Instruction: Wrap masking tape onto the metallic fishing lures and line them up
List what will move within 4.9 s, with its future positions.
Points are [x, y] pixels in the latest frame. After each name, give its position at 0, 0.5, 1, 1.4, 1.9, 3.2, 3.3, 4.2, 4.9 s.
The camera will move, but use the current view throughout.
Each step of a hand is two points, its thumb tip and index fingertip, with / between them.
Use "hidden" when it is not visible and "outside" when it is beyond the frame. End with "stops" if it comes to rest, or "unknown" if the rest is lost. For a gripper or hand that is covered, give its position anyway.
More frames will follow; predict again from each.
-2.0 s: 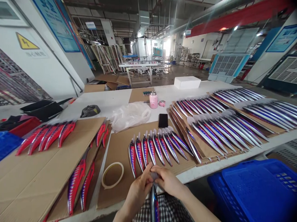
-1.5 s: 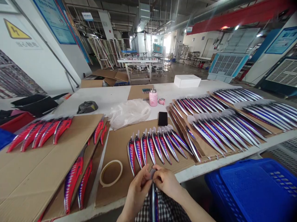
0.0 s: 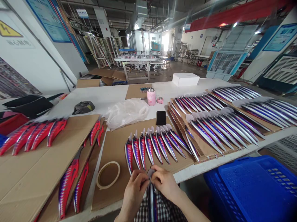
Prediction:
red and purple metallic fishing lure: [152, 201] [152, 199] [151, 199] [151, 198] [151, 199] [127, 173] [125, 172] [116, 163] [116, 163]
masking tape roll: [108, 175] [108, 175] [108, 175] [108, 175] [108, 175] [108, 175] [108, 175] [103, 181] [120, 179]
right hand: [155, 180]/[151, 184] [157, 181]/[150, 177] [154, 182]/[153, 185] [155, 180]/[150, 183] [153, 178]/[149, 184] [165, 168]/[161, 163] [164, 169]/[160, 165] [103, 199]/[101, 194] [116, 197]/[118, 195]

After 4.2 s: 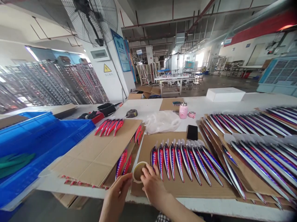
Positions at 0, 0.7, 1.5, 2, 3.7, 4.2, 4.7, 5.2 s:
masking tape roll: [141, 172] [156, 174] [173, 179] [166, 176] hidden [139, 175] stops
red and purple metallic fishing lure: [119, 126] [119, 126] [119, 126] [119, 126] hidden [176, 208] [179, 216] outside
left hand: [130, 181]/[131, 178] [150, 178]/[152, 173] [158, 180]/[159, 172] [159, 180]/[161, 187] unknown
right hand: [141, 187]/[140, 182] [154, 186]/[154, 187] [172, 181]/[168, 187] [168, 182]/[164, 186] unknown

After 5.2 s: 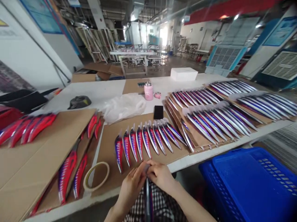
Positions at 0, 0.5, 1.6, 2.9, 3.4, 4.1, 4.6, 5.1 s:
red and purple metallic fishing lure: [148, 199] [146, 195] [146, 193] [145, 191] [146, 192] [102, 153] [104, 158] [104, 158]
left hand: [143, 175]/[147, 163] [143, 178]/[145, 177] [142, 173]/[144, 173] [143, 174]/[145, 179] [146, 203]/[143, 181] [105, 157]/[102, 150] [89, 175]/[94, 167] [70, 208]/[76, 197]
right hand: [149, 174]/[147, 178] [151, 173]/[149, 178] [151, 174]/[148, 178] [151, 171]/[147, 176] [151, 173]/[146, 176] [163, 159]/[159, 156] [163, 162]/[160, 158] [89, 194]/[87, 192]

